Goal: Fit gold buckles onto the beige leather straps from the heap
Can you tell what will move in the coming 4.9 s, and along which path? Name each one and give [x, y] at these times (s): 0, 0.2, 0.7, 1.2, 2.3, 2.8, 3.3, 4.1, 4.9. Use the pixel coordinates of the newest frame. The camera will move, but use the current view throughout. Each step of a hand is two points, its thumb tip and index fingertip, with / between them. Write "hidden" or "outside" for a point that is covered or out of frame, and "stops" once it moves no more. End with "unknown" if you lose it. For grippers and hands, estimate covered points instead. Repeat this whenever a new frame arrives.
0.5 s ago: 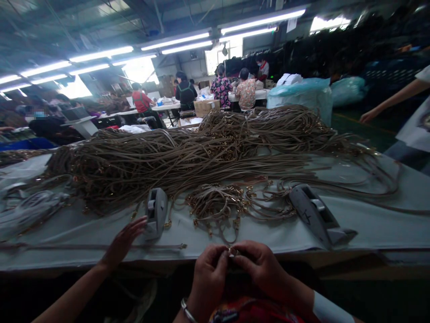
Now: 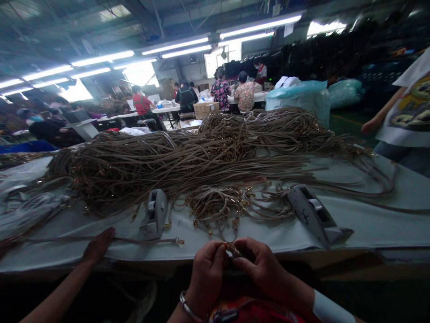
short beige strap with gold buckle: [232, 253] [234, 257] [236, 265] [231, 262] [240, 242] [236, 226] [233, 210] [240, 228] [247, 248]
long beige leather strap: hidden hidden hidden hidden hidden [202, 179] [209, 150] [221, 233] [228, 243]
left hand: [226, 247]/[229, 256] [227, 247]/[230, 259] [225, 249]/[227, 258] [227, 255]/[229, 260] [216, 215]/[218, 218] [184, 184]/[182, 183] [190, 164]/[190, 168] [206, 248]/[215, 253] [218, 266]/[218, 280]
right hand: [234, 261]/[233, 254] [233, 265]/[228, 260] [237, 263]/[232, 271] [233, 266]/[233, 277] [239, 247]/[239, 253] unknown

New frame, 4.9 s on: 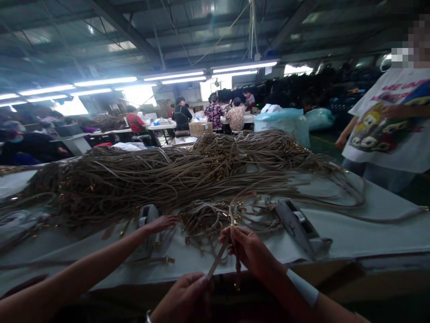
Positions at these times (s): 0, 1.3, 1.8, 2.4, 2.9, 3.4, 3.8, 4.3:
short beige strap with gold buckle: [237, 256] [214, 265] [243, 246] [200, 283] [235, 249] [215, 267] [211, 278] [213, 282]
long beige leather strap: [220, 253] [217, 243] [216, 262] [209, 251] [214, 257] [214, 252] [191, 269] [187, 276]
right hand: [233, 229]/[225, 234] [216, 252]/[212, 259] [239, 213]/[236, 218] [201, 292]/[201, 302] [232, 241]/[231, 252] [216, 273]/[212, 281] [218, 286]/[207, 286] [218, 289]/[211, 289]

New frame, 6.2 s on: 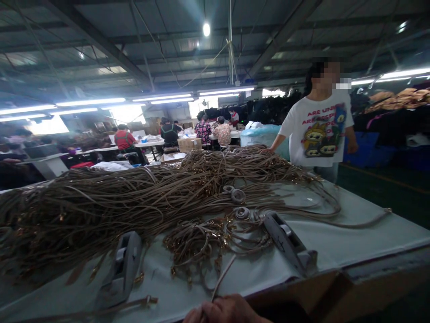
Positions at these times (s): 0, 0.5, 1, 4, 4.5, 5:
short beige strap with gold buckle: hidden [199, 302] hidden hidden hidden outside
long beige leather strap: [220, 280] [205, 276] hidden hidden hidden outside
right hand: [203, 320]/[208, 316] [212, 312]/[210, 303] unknown

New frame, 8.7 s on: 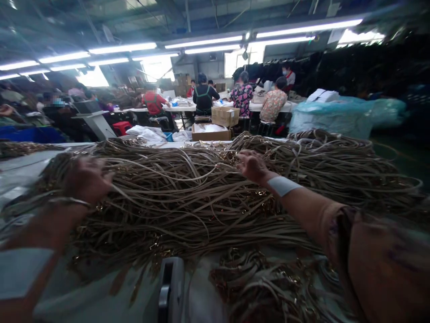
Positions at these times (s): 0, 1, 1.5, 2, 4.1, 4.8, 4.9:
long beige leather strap: hidden [240, 251] [240, 228] [229, 259] outside outside outside
left hand: [119, 166]/[109, 164] [190, 232]/[193, 231] [189, 219]/[191, 219] [214, 281]/[207, 288] unknown
right hand: [239, 167]/[236, 160] [278, 257]/[274, 256] [295, 223]/[294, 226] unknown

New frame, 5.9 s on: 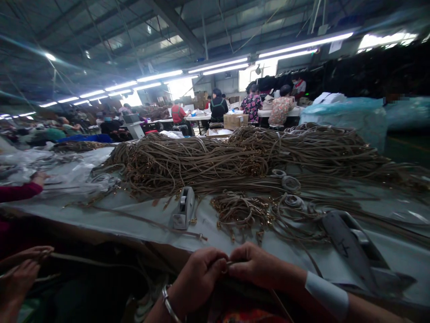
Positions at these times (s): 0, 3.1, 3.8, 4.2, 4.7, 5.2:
long beige leather strap: [232, 264] hidden [224, 243] [225, 247] [238, 263] [226, 255]
short beige strap with gold buckle: hidden [244, 231] [251, 241] [256, 252] [252, 257] [252, 251]
right hand: [230, 276]/[241, 282] [237, 215]/[236, 218] [253, 215]/[256, 216] [257, 228]/[259, 233] [243, 267]/[245, 289] [250, 253]/[247, 255]

